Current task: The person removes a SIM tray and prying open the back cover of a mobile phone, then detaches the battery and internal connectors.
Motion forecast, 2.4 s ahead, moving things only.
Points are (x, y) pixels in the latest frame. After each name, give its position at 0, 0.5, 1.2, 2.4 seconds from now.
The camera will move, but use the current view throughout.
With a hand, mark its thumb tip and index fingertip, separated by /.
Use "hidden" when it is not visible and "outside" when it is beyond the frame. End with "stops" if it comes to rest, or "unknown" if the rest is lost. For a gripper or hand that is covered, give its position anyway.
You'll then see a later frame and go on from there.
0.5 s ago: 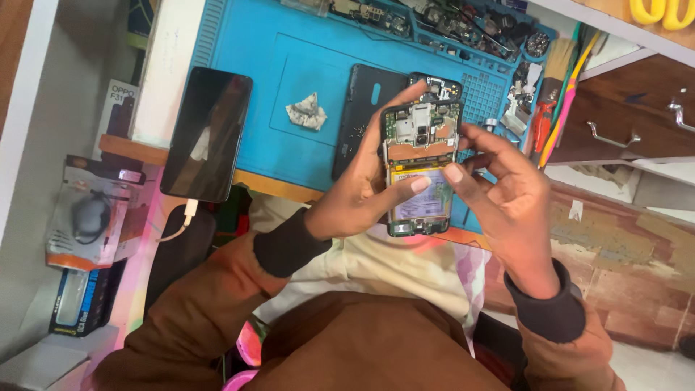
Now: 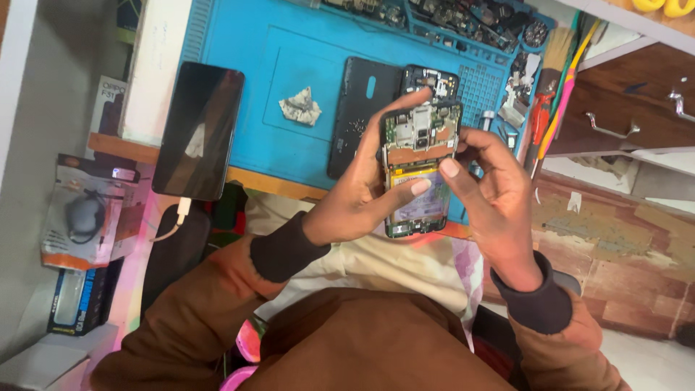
opened smartphone with exposed battery and circuit board: (419, 167) (370, 133) (367, 128) (367, 127)
left hand: (425, 186)/(414, 100) (378, 147)/(333, 57) (381, 135)/(332, 53) (381, 137)/(335, 59)
right hand: (446, 167)/(448, 138) (438, 198)/(417, 174) (429, 185)/(413, 164) (425, 180)/(409, 162)

